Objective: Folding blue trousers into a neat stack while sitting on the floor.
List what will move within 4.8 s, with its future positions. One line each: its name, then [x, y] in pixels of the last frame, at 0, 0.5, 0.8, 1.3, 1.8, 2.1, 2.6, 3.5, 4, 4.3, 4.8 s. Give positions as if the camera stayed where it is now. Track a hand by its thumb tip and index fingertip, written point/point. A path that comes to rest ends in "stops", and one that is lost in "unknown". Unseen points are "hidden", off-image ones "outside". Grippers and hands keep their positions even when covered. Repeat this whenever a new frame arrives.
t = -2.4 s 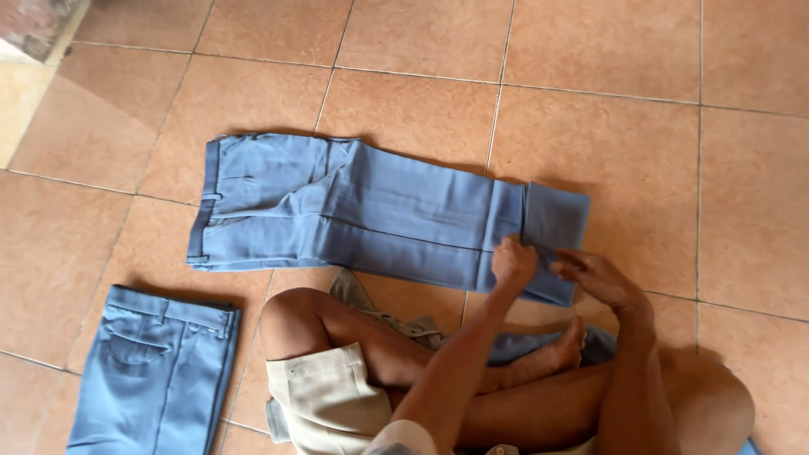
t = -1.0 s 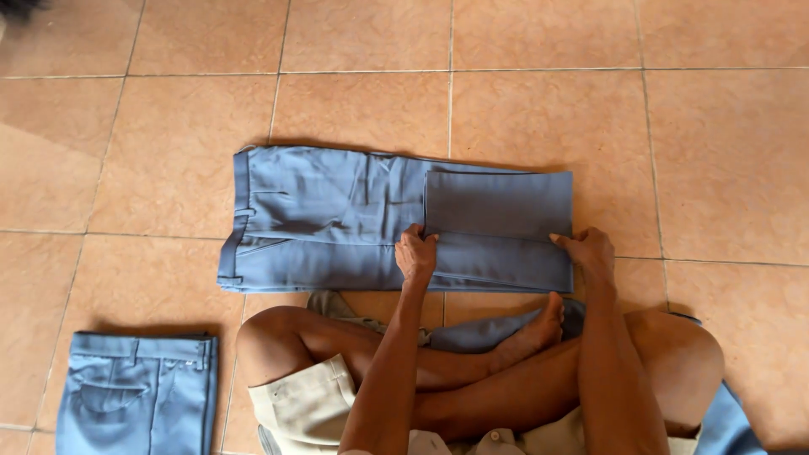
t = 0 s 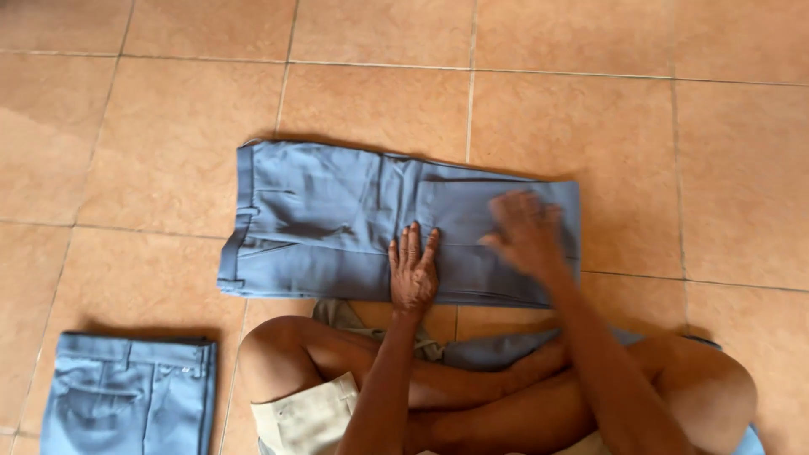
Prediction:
blue trousers: [402, 227] [396, 225] [397, 220] [398, 215] [405, 219] [410, 220] [410, 218] [407, 213] [401, 198] [389, 209] [495, 182]
left hand: [426, 259]/[436, 232] [427, 261]/[427, 232] [421, 253]/[408, 235] [422, 259]/[419, 258] [417, 255]/[415, 256] [417, 255]/[417, 256] [421, 266]/[391, 244] [317, 253]/[295, 279] [295, 240]/[293, 259] [281, 227]/[277, 238] [523, 238]/[534, 208]
right hand: [490, 240]/[497, 208] [587, 218]/[603, 213] [582, 258]/[586, 262] [582, 258]/[587, 267] [582, 259]/[591, 273] [582, 261]/[594, 274] [583, 259]/[595, 269] [481, 249]/[501, 217] [415, 230]/[426, 198] [438, 200]/[431, 197] [667, 174]/[576, 170]

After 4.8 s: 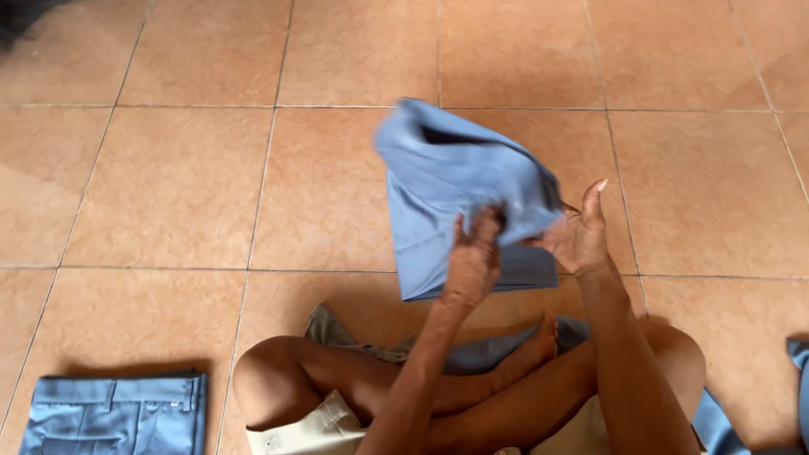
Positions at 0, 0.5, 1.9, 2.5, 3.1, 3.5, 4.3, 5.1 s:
blue trousers: [461, 202] [487, 232] [464, 225] [471, 230] [472, 217] [471, 214] [479, 244] [407, 246]
left hand: [490, 250]/[498, 222] [420, 241]/[400, 240] [394, 288]/[386, 293] [417, 296]/[408, 310] [472, 270]/[458, 246] [469, 271]/[452, 245] [442, 273]/[448, 244] [432, 324]/[424, 305]
right hand: [602, 187]/[529, 190] [554, 254]/[576, 252] [524, 299]/[534, 303] [525, 267]/[539, 278] [460, 266]/[461, 230] [472, 163]/[481, 133] [523, 211]/[539, 208] [500, 280]/[502, 252]

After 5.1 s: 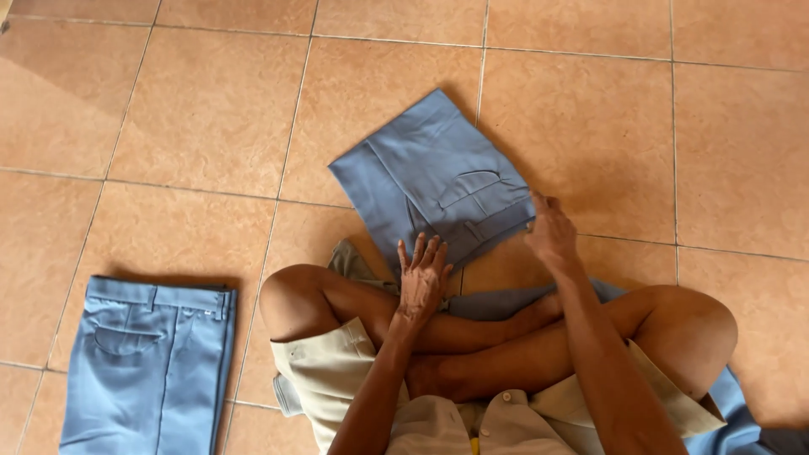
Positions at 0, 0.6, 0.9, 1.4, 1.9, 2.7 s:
blue trousers: [432, 183] [428, 185] [432, 185] [429, 176] [434, 188] [462, 204]
left hand: [451, 263]/[444, 244] [444, 259]/[447, 251] [454, 250]/[447, 225] [459, 251]/[443, 218] [413, 239]/[380, 228] [402, 192]/[375, 180]
right hand: [525, 225]/[531, 198] [536, 201]/[540, 204] [543, 206]/[554, 202] [508, 192]/[524, 171] [502, 232]/[536, 237] [509, 253]/[525, 248]

